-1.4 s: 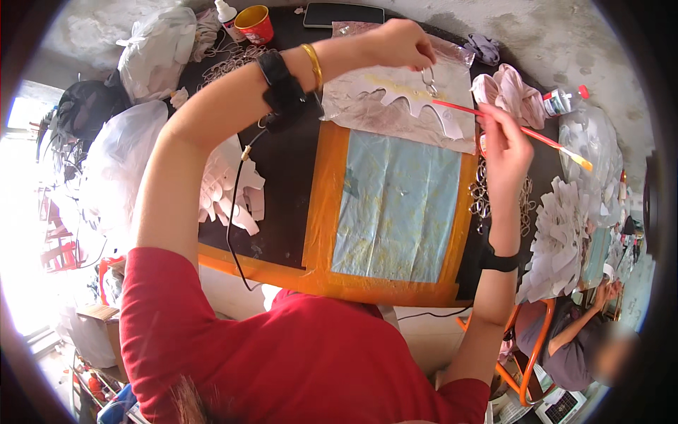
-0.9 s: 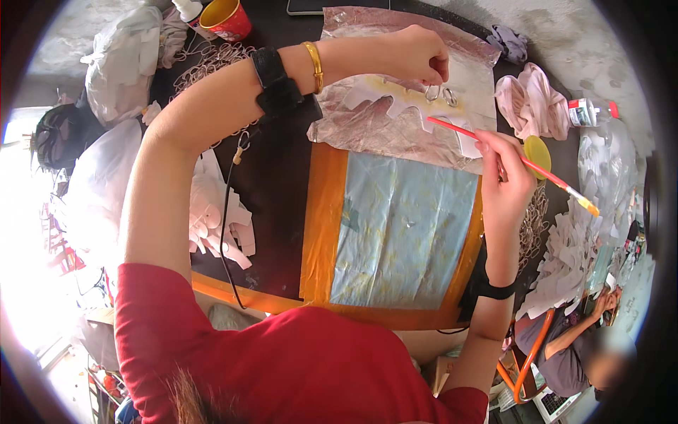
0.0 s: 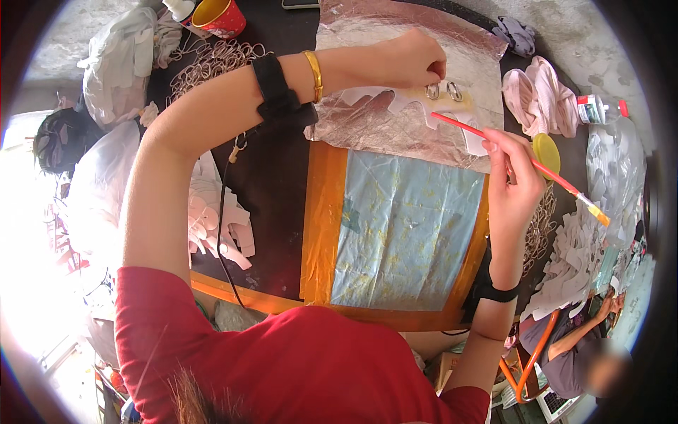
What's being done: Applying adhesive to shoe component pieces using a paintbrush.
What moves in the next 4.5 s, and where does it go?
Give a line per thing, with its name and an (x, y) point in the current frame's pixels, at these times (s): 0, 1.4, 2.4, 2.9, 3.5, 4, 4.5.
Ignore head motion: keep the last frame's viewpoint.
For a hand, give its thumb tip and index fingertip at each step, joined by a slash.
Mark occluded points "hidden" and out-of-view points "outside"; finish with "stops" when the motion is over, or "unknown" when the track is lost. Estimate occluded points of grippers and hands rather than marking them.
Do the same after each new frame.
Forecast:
red paintbrush: (524, 159) (525, 157) (520, 141) (522, 143) (528, 132) (520, 131) (534, 144)
left hand: (438, 80)/(439, 77) (432, 95)/(431, 83) (432, 83)/(430, 72) (431, 86)/(428, 74) (431, 88)/(428, 69) (429, 89)/(429, 69) (433, 57)/(426, 39)
right hand: (498, 146)/(492, 133) (490, 145)/(486, 130) (486, 133)/(483, 122) (488, 133)/(485, 123) (492, 118)/(489, 107) (486, 118)/(484, 109) (500, 129)/(496, 116)

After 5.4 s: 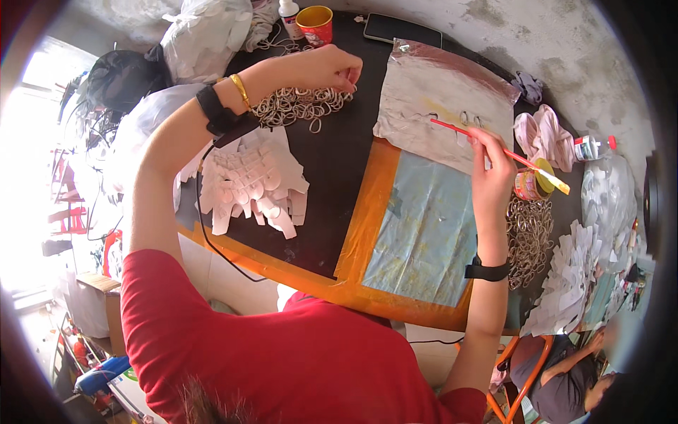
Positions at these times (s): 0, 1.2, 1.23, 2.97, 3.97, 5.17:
metal ring: hidden hidden hidden hidden (365, 113) (432, 100)
left hand: (350, 93)/(344, 86) (450, 113)/(448, 111) (450, 114)/(448, 111) (445, 119)/(446, 107) (358, 114)/(358, 103) (436, 98)/(437, 97)

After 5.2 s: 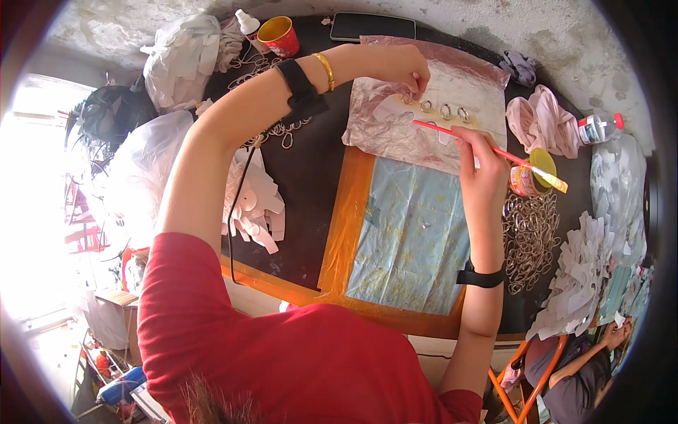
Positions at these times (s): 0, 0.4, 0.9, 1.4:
red paintbrush: (494, 149) (494, 150) (494, 149) (516, 149)
left hand: (416, 94)/(418, 93) (406, 105)/(408, 94) (442, 53)/(443, 77) (399, 107)/(428, 139)
right hand: (465, 142)/(460, 130) (466, 142)/(460, 130) (465, 141)/(461, 129) (482, 139)/(477, 122)

